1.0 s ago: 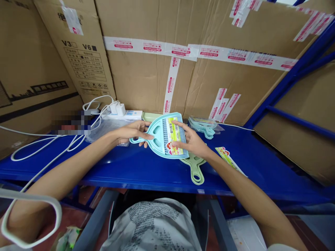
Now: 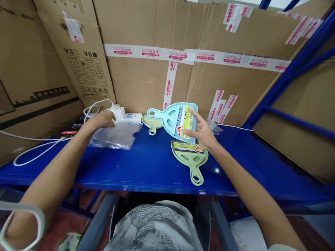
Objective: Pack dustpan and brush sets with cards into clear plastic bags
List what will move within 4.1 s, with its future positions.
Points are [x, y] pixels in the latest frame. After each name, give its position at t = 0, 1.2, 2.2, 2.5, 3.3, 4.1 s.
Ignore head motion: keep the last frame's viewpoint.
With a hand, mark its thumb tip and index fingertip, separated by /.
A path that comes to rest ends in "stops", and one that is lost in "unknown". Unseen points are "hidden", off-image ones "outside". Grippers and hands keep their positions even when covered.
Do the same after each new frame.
light blue dustpan and brush set with card: [177, 122] [171, 151] [165, 133] [169, 128] [169, 132] [168, 132]
clear plastic bag: hidden [140, 180] [148, 134] [152, 127] [155, 131] [156, 131]
right hand: [182, 133]/[187, 109] [187, 160]/[169, 133] [175, 147]/[175, 118] [174, 143]/[179, 115] [177, 134]/[179, 120] [179, 130]/[179, 122]

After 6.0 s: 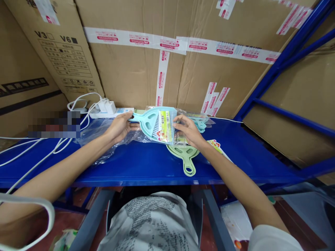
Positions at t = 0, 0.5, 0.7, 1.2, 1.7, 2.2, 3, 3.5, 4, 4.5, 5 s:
light blue dustpan and brush set with card: [157, 125] [157, 126] [158, 126] [158, 124] [205, 106] [196, 116] [189, 114] [191, 118] stops
clear plastic bag: [159, 126] [159, 127] [160, 127] [161, 125] [204, 106] [196, 115] [188, 113] [191, 118] stops
right hand: [171, 125]/[175, 122] [167, 133]/[165, 120] [167, 133]/[167, 121] [171, 122]/[178, 115] [210, 101]/[206, 99] [199, 106]/[200, 108] [200, 122]/[198, 122] [189, 116]/[187, 114] unknown

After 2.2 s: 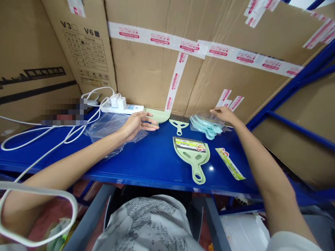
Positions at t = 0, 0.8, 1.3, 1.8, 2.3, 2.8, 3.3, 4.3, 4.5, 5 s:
green dustpan and brush set with card: [193, 153] [193, 153] [193, 153] [193, 153] [193, 153] [193, 153] [179, 156] [174, 150] [174, 148] [173, 140]
left hand: [149, 113]/[152, 115] [150, 114]/[152, 115] [148, 114]/[151, 115] [145, 112]/[146, 111] [146, 113]/[147, 112] [149, 113]/[149, 113] [162, 127]/[161, 129] [148, 155]/[154, 151] [147, 151]/[153, 145] [147, 141]/[153, 136]
right hand: [210, 112]/[210, 114] [212, 129]/[209, 129] [198, 121]/[196, 118] unknown

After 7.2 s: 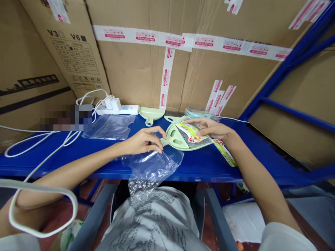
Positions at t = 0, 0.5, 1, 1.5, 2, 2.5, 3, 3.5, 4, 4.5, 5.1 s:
green dustpan and brush set with card: [186, 135] [172, 147] [166, 127] [168, 124] [172, 123] [169, 122] [167, 124] [164, 121] [168, 126] stops
clear plastic bag: [152, 169] [149, 170] [142, 129] [152, 122] [157, 121] [164, 122] [165, 124] [167, 123] [170, 126] [171, 128] [173, 127]
left hand: [162, 152]/[164, 152] [163, 154]/[164, 154] [136, 101]/[135, 95] [145, 111]/[150, 108] [148, 114]/[150, 115] [146, 118]/[149, 117] [143, 116]/[146, 116] [140, 114]/[143, 115] [144, 116]/[145, 117] stops
right hand: [194, 137]/[181, 124] [183, 146]/[169, 129] [176, 137]/[174, 115] [177, 135]/[178, 110] [176, 132]/[183, 106] [186, 116]/[187, 109] [184, 120]/[188, 113] [184, 121]/[188, 115] [179, 128]/[174, 118] [181, 126]/[175, 120] [179, 129]/[174, 117]

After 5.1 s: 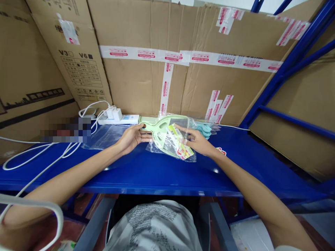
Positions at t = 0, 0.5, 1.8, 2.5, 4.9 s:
green dustpan and brush set with card: [169, 135] [169, 134] [169, 133] [171, 135] [198, 121]
clear plastic bag: [172, 138] [172, 136] [172, 136] [174, 137] [199, 120]
left hand: [145, 126]/[146, 126] [146, 126]/[147, 127] [144, 125]/[145, 126] [146, 126]/[147, 128] [152, 134]/[153, 132]
right hand: [178, 140]/[173, 127] [179, 135]/[182, 121] [181, 133]/[182, 117] [179, 133]/[176, 125] [202, 108]/[204, 113]

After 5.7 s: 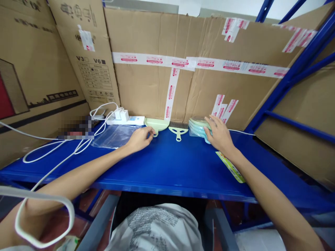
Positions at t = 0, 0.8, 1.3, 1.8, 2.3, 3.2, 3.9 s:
pale green dustpan: [158, 125] [158, 133] [158, 135] [164, 140] [164, 129] [166, 130] [167, 133]
green hand brush with gray bristles: [178, 130] [180, 131] [180, 129] [191, 126] [202, 123] [197, 125] [189, 128]
left hand: [153, 135]/[155, 135] [151, 141]/[150, 137] [152, 143]/[152, 137] [149, 145]/[158, 127] [144, 134]/[155, 115] [147, 135]/[155, 117] [150, 138]/[157, 119]
right hand: [204, 126]/[203, 118] [183, 142]/[177, 141] [188, 136]/[183, 135] [210, 117]/[209, 118] [220, 115]/[220, 117] [215, 116]/[214, 120] [205, 119]/[206, 119]

